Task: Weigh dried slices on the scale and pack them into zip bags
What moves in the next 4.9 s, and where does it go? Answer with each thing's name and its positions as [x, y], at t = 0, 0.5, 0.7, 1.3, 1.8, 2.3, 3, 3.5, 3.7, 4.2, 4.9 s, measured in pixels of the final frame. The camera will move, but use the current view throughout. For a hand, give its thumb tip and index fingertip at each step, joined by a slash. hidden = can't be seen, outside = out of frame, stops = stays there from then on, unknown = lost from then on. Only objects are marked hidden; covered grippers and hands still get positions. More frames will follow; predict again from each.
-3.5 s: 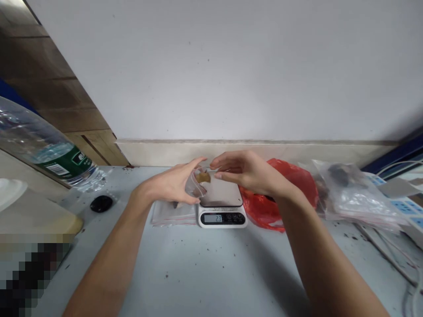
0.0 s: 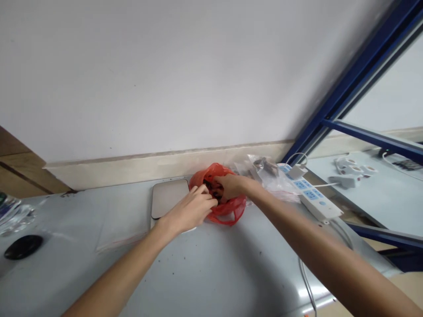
red plastic bag: [218, 194] [218, 188] [218, 182] [220, 187] [216, 188] [213, 190] [206, 193] stops
bunch of dried slices: hidden hidden hidden hidden hidden [222, 182] [163, 198] stops
left hand: [209, 208]/[208, 218] [205, 195]/[211, 201] [207, 181]/[216, 183] [211, 198]/[205, 191] [198, 202]/[201, 173] [198, 203]/[204, 175] [148, 193]/[154, 190] [150, 196]/[155, 189] [148, 196]/[153, 190] [147, 199]/[154, 192] [148, 200]/[155, 193]

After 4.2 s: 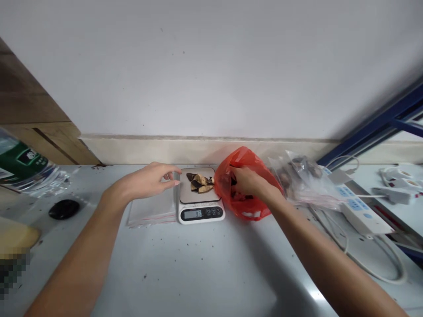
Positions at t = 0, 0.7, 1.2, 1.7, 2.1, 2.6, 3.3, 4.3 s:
clear zip bag: [153, 207] [153, 207] [153, 207] [153, 207] [150, 209] [151, 209] [149, 187] hidden
left hand: [178, 180]/[181, 174] [178, 182]/[181, 175] [168, 192]/[171, 188] [152, 222]/[156, 209] [150, 214]/[159, 211] [155, 215]/[160, 203] [166, 180]/[153, 177] unknown
right hand: [236, 187]/[227, 182] [248, 182]/[243, 179] [199, 178]/[197, 181] [202, 175]/[202, 177] [198, 173]/[196, 174] [200, 174]/[199, 175] [220, 202]/[213, 212] [248, 191]/[250, 192]

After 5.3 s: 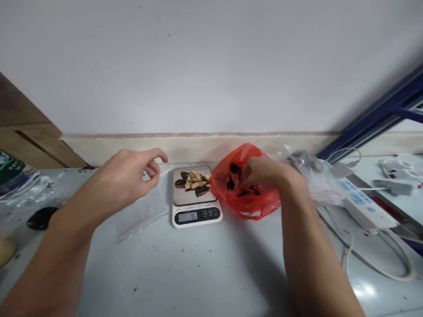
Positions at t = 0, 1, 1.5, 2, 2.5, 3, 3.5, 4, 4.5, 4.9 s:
clear zip bag: [152, 183] [151, 186] [157, 193] [158, 196] [159, 198] [161, 201] [158, 190] [154, 176] [166, 170] [135, 152]
red plastic bag: [247, 182] [247, 182] [247, 182] [256, 186] [260, 191] [252, 193] stops
left hand: [155, 175]/[163, 167] [159, 178]/[169, 169] [166, 186]/[172, 179] [240, 197]/[235, 184] [232, 215]/[242, 182] [176, 198]/[168, 195] unknown
right hand: [245, 184]/[243, 185] [217, 179]/[206, 177] [260, 180]/[247, 180] [255, 204]/[240, 170] [263, 197]/[251, 200] [214, 185]/[209, 190] [169, 185]/[163, 184] [169, 173]/[169, 174] [204, 166]/[210, 164] [231, 175]/[233, 178]

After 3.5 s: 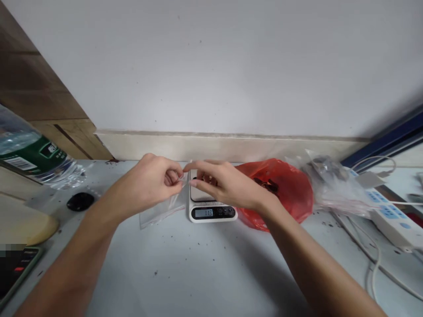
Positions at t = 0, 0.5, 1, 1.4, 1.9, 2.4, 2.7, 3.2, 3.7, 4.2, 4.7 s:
clear zip bag: [180, 184] [179, 171] [188, 166] [164, 147] [190, 169] [189, 171] [192, 165] [181, 176] [187, 185] [185, 177] [180, 179]
right hand: [192, 180]/[186, 178] [192, 169]/[193, 169] [224, 165]/[230, 163] [249, 175]/[251, 178] [206, 168]/[204, 166] [201, 181]/[194, 175] [186, 167]/[205, 168] [220, 194]/[216, 169] [230, 186]/[225, 184] [198, 172]/[195, 171] [202, 180]/[194, 179]

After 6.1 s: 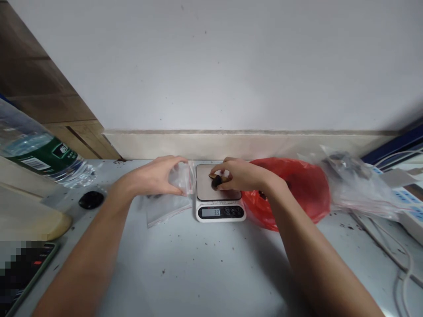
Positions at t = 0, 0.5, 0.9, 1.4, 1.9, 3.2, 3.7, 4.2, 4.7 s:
clear zip bag: [182, 180] [176, 184] [179, 171] [220, 171] [218, 176] outside [364, 177] stops
red plastic bag: [286, 193] [286, 193] [286, 193] [286, 193] [286, 193] [286, 193] [286, 193] [306, 186] [305, 188]
bunch of dried slices: [217, 180] [180, 183] [178, 182] hidden hidden hidden hidden hidden hidden
left hand: [189, 194]/[189, 164] [190, 194]/[195, 170] [193, 164]/[198, 149] [197, 152]/[195, 153] [201, 157]/[202, 168] [304, 175]/[298, 180] [262, 191]/[269, 172] [254, 190]/[274, 166] [269, 191]/[276, 159]
right hand: [222, 187]/[212, 183] [196, 182]/[184, 173] [204, 165]/[208, 168] [223, 148]/[232, 151] [211, 160]/[214, 168] outside/[396, 121] [330, 179]/[311, 182] [263, 190]/[255, 171] unknown

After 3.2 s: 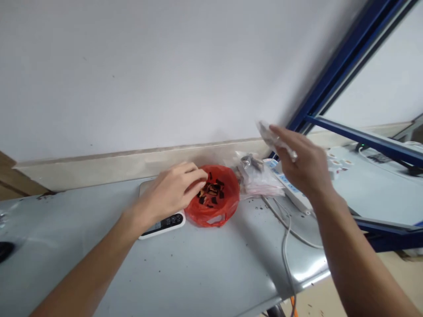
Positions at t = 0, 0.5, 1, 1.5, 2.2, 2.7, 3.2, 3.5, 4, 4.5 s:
clear zip bag: [276, 141] [262, 172] stops
clear zip bag: hidden hidden hidden hidden [113, 231] [107, 224] [114, 196] [117, 195] [125, 191] [126, 209]
red plastic bag: [212, 195] [212, 195] [212, 190] [210, 191] [200, 194] stops
left hand: [203, 182]/[206, 185] [196, 198]/[200, 180] [186, 200]/[201, 175] [193, 198]/[199, 170] [115, 231]/[118, 218] [93, 239]/[101, 236] [110, 196]/[112, 200] [111, 187]/[113, 190] [129, 209]/[132, 175] [118, 232]/[134, 196]
right hand: [262, 152]/[251, 137] [227, 180]/[220, 184] [202, 197]/[198, 181] unknown

